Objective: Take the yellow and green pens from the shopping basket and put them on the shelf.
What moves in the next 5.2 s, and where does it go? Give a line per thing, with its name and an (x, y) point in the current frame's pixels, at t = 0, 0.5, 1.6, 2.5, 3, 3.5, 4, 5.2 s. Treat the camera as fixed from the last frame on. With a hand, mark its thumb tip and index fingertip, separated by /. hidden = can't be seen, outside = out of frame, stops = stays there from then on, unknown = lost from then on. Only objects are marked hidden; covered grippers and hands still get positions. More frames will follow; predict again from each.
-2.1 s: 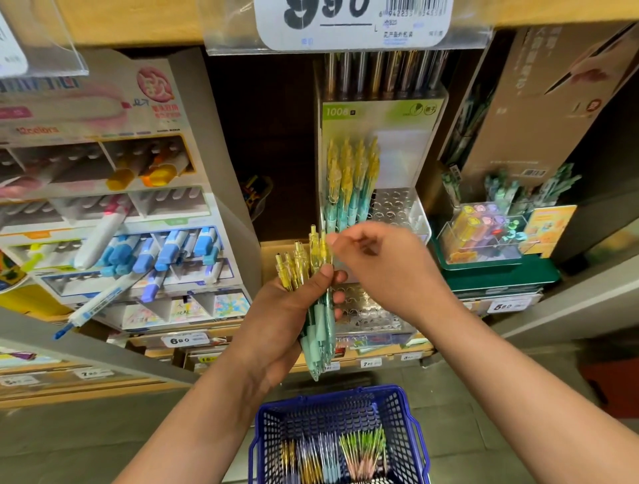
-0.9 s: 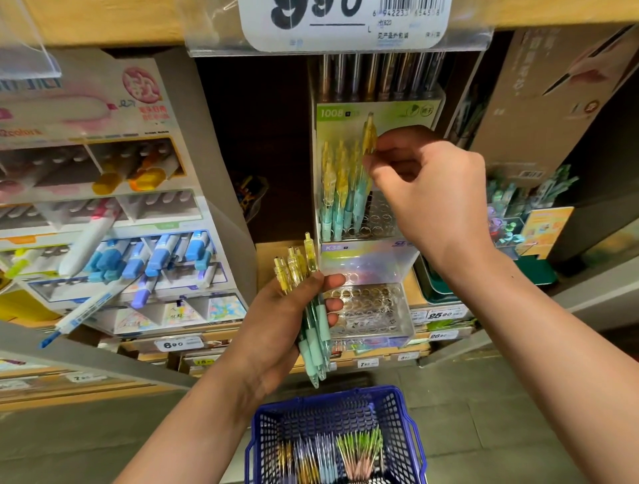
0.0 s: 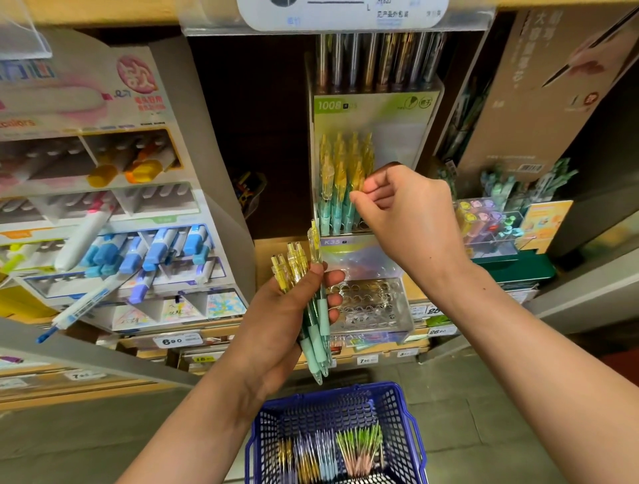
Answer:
bunch of yellow and green pens: (308, 307) (314, 313) (321, 312) (300, 315) (300, 315) (302, 318) (306, 325) (313, 309)
yellow and green pen: (321, 286) (341, 266) (365, 194) hidden hidden hidden hidden hidden
yellow and green pen: hidden hidden hidden (349, 200) (330, 198) stops
yellow and green pen: hidden hidden hidden hidden hidden (318, 298) (358, 221) (342, 198)
left hand: (320, 267)/(331, 268) (335, 270)/(349, 270) (341, 282)/(346, 269) (308, 269)/(326, 274) (311, 276)/(321, 271) (314, 266)/(333, 265) (315, 266)/(339, 272) (322, 264)/(334, 263)
right hand: (352, 190)/(364, 191) (344, 230)/(344, 246) (368, 189)/(371, 190) (365, 163)/(366, 176) (331, 182)/(337, 189) (326, 221)/(333, 235) (373, 192)/(370, 202) (341, 191)/(347, 191)

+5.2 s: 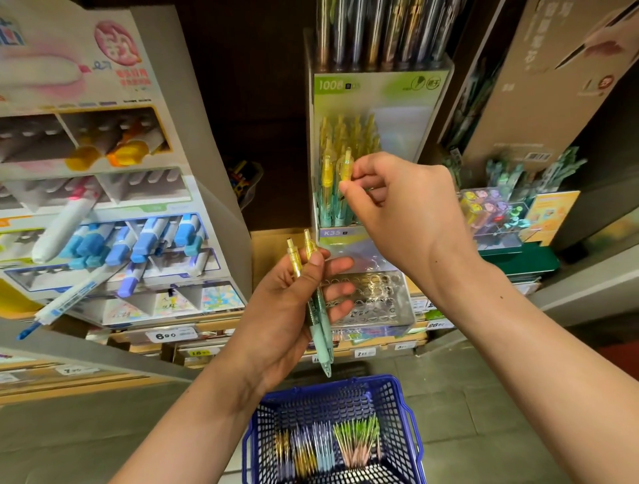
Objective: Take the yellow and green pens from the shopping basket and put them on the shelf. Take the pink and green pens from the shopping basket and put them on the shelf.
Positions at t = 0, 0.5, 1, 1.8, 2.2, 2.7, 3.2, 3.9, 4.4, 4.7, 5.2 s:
bunch of yellow and green pens: (313, 303) (319, 308) (326, 309) hidden hidden hidden hidden hidden hidden hidden hidden
yellow and green pen: hidden (326, 290) (330, 296) (368, 174) (357, 188) (352, 188) (352, 188) (352, 188) (352, 188) (352, 188) hidden
yellow and green pen: hidden (313, 312) (315, 315) (327, 306) (335, 300) (349, 286) (395, 147) (366, 185) (361, 182) (361, 182) hidden
left hand: (323, 256)/(334, 255) (332, 255)/(355, 267) (329, 253)/(358, 282) (323, 274)/(362, 269) (338, 281)/(355, 263) (369, 281)/(361, 265) (369, 275)/(367, 270) (356, 278)/(357, 272) (319, 318)/(345, 325) (311, 406)/(329, 408) (299, 451)/(307, 454)
right hand: (343, 178)/(349, 179) (332, 248)/(325, 257) (332, 259)/(331, 259) (386, 156)/(378, 151) (362, 183)/(366, 190) (342, 255)/(363, 272) (416, 137)/(419, 125) (375, 188)/(383, 186) (410, 273)/(385, 276) (361, 390)/(355, 382) (334, 441)/(334, 437)

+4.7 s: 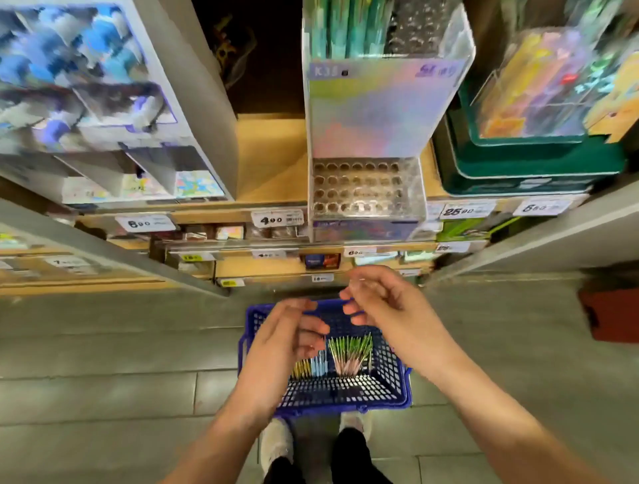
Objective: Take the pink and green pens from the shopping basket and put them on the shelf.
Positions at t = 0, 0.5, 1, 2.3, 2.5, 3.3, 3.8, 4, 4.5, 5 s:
bunch of pink and green pens: (349, 355) (349, 355) (349, 355) (349, 355) (349, 355) (349, 355) (349, 355) (349, 355) (318, 347) (317, 346)
pink and green pen: hidden hidden hidden (338, 355) (327, 357) (317, 350) (324, 356) (326, 359) hidden hidden
left hand: (295, 307)/(315, 311) (290, 356)/(298, 360) (306, 337)/(311, 342) (331, 340)/(332, 338) (332, 340)/(334, 346) (320, 336)/(320, 333) (330, 341)/(333, 339) (331, 343)/(334, 345) (327, 340)/(326, 339) (323, 339)/(326, 339)
right hand: (350, 292)/(344, 284) (324, 350)/(325, 348) (324, 334)/(327, 330) (336, 353)/(339, 357) (325, 356)/(327, 357) (363, 343)/(368, 339) (337, 340)/(340, 342) (331, 344)/(331, 345) (361, 356)/(368, 357) (350, 349)/(352, 349)

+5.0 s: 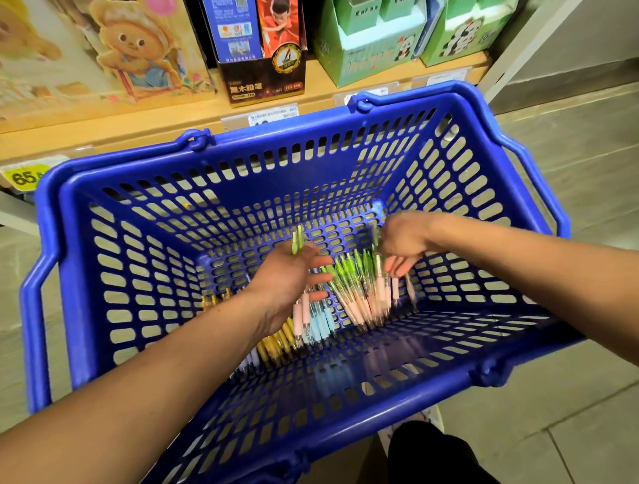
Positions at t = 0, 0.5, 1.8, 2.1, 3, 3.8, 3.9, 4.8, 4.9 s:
pink and green pen: (379, 269) (303, 287) hidden hidden hidden hidden hidden hidden hidden
pink and green pen: hidden hidden (344, 281) (312, 284) hidden hidden hidden hidden hidden
pink and green pen: hidden hidden hidden hidden hidden hidden (366, 287) (317, 280) (315, 284)
left hand: (311, 242)/(317, 246) (308, 245)/(315, 251) (313, 254)/(292, 244) (315, 246)/(310, 248) (317, 262)/(293, 252) (318, 252)/(306, 249) (317, 254)/(304, 249) (315, 244)/(294, 248) (320, 242)/(304, 251)
right hand: (372, 256)/(374, 261) (324, 253)/(326, 255) (336, 251)/(334, 257) (318, 255)/(312, 255) (387, 257)/(388, 263) (343, 251)/(340, 252) (354, 259)/(361, 262) (322, 251)/(315, 243) (316, 247)/(310, 239)

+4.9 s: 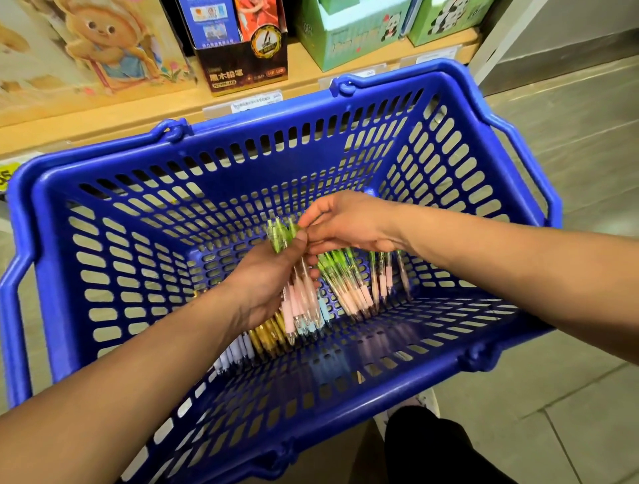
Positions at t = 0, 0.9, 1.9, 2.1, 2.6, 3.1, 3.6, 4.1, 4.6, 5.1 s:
bunch of pink and green pens: (294, 279) (280, 275) (278, 272) (278, 271) (277, 273) (278, 276) (291, 279) (277, 273) (277, 268) (244, 249)
pink and green pen: hidden (344, 260) (293, 284) hidden hidden hidden hidden hidden hidden hidden
pink and green pen: hidden hidden hidden hidden (354, 277) (301, 270) (305, 277) hidden hidden hidden
pink and green pen: hidden hidden hidden hidden hidden hidden hidden (351, 280) (344, 262) (315, 247)
left hand: (308, 232)/(294, 242) (300, 239)/(289, 247) (299, 239)/(299, 254) (298, 241)/(298, 253) (295, 240)/(298, 255) (298, 229)/(289, 245) (317, 235)/(310, 251) (297, 247)/(280, 249) (302, 244)/(284, 248) (271, 223)/(279, 234)
right hand: (305, 238)/(299, 229) (329, 239)/(327, 234) (331, 258)/(348, 253) (330, 259)/(346, 248) (333, 257)/(342, 250) (300, 231)/(299, 230) (287, 228)/(294, 236) (340, 264)/(360, 261) (325, 249)/(333, 248) (304, 231)/(297, 227)

